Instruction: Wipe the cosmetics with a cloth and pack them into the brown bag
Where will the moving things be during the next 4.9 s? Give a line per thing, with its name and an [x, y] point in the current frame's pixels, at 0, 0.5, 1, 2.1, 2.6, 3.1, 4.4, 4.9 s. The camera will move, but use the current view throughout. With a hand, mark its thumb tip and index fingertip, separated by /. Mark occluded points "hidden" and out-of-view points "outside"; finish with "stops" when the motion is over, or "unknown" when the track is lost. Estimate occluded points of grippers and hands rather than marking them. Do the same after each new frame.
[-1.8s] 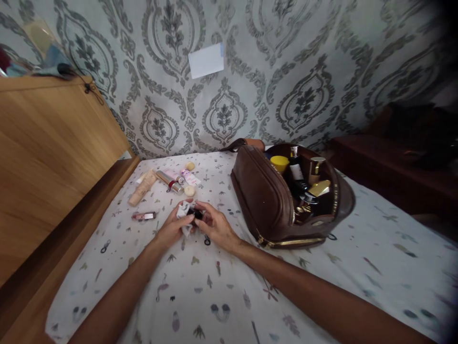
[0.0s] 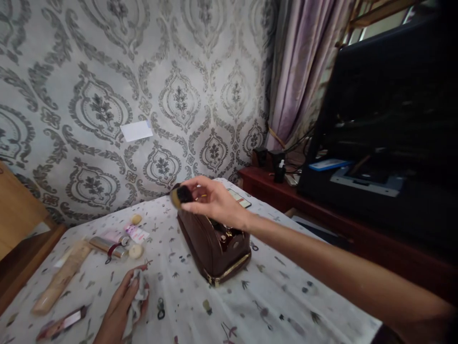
white cloth: [137, 296] [140, 295] [140, 295] [143, 295] [143, 295] [140, 296] [128, 302] [122, 299]
small black jar with gold lid: [182, 196] [198, 197] [204, 198] hidden hidden hidden hidden hidden
cream jar with pale yellow lid: [135, 220] [135, 220] [135, 220] [135, 220] [135, 220] [135, 220] hidden [129, 261]
left hand: [143, 274]/[144, 267] [146, 274]/[148, 268] [139, 278]/[140, 272] [146, 280]/[151, 270] [146, 277]/[151, 271] [143, 276]/[152, 270] [132, 279]/[143, 280] [127, 274]/[134, 269]
right hand: [182, 208]/[181, 191] [200, 202]/[199, 197] [207, 204]/[202, 194] [213, 219]/[208, 205] [204, 192]/[207, 198] [160, 227]/[159, 226] [99, 266]/[99, 267] [119, 252]/[118, 252]

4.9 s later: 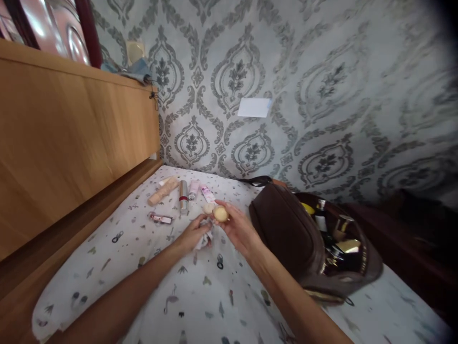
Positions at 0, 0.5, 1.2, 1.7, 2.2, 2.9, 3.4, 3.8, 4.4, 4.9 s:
white cloth: [205, 235] [212, 231] [217, 233] [220, 229] [219, 230] [223, 233] [221, 233] [218, 234] stops
cream jar with pale yellow lid: [220, 214] [226, 237] [228, 243] [233, 241] [228, 245] [234, 237] [228, 241] [226, 241] [230, 239] [227, 243]
left hand: [217, 222]/[214, 221] [217, 223]/[216, 216] [222, 226]/[222, 229] [226, 239]/[235, 231] [224, 240]/[233, 234] [224, 232]/[227, 227] [229, 237]/[226, 225] [233, 243]/[226, 232] [231, 238]/[227, 232] [225, 231]/[223, 225]
right hand: [222, 203]/[214, 202] [228, 244]/[227, 229] [226, 252]/[229, 238] [228, 245]/[235, 239] [226, 252]/[229, 241] [237, 242]/[235, 235] [239, 243]/[231, 233] [242, 241]/[232, 234] [230, 247]/[238, 238] [238, 244]/[229, 234]

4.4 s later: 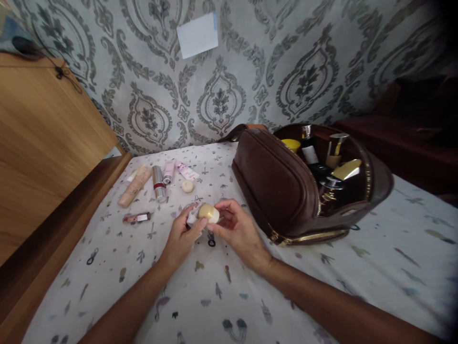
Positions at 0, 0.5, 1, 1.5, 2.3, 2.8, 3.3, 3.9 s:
white cloth: [192, 216] [189, 215] [200, 214] [202, 216] [196, 218] [191, 225] [191, 225] [199, 230]
cream jar with pale yellow lid: [208, 214] [205, 220] [211, 215] [215, 214] [212, 216] [209, 219] [318, 112] [297, 147]
left hand: [205, 215]/[205, 208] [197, 209]/[199, 201] [201, 219]/[205, 198] [208, 226]/[209, 201] [200, 223]/[199, 201] [193, 222]/[194, 206] [190, 219]/[189, 211] [202, 216]/[202, 215]
right hand: [205, 225]/[216, 210] [210, 220]/[203, 210] [213, 213]/[207, 210] [213, 216]/[213, 212] [212, 221]/[211, 213] [202, 237]/[205, 211] [322, 129]/[318, 99] [307, 149]/[296, 145]

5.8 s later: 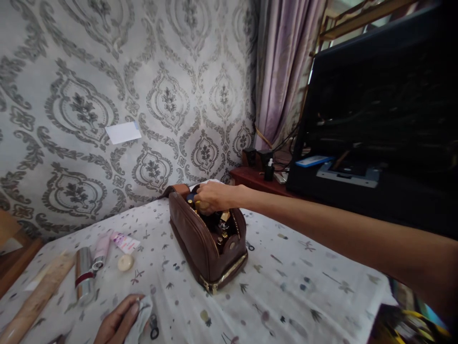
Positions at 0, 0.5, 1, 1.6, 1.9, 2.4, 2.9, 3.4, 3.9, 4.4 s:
white cloth: hidden hidden hidden hidden hidden [118, 320] [127, 306] [111, 332] [124, 305] [108, 309]
small cream jar with pale yellow lid: [125, 262] [125, 262] [125, 262] [125, 262] [123, 259] [135, 289] [137, 301] [130, 308] [134, 294] [141, 293]

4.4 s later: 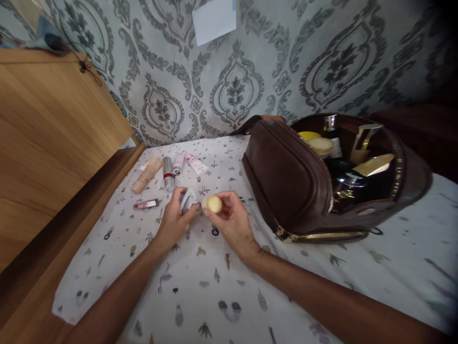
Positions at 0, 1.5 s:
white cloth: [187, 203] [193, 211]
small cream jar with pale yellow lid: [213, 204] [205, 214]
left hand: [198, 204]/[191, 193] [196, 196]/[199, 201]
right hand: [204, 208]/[216, 200] [200, 223]/[200, 208]

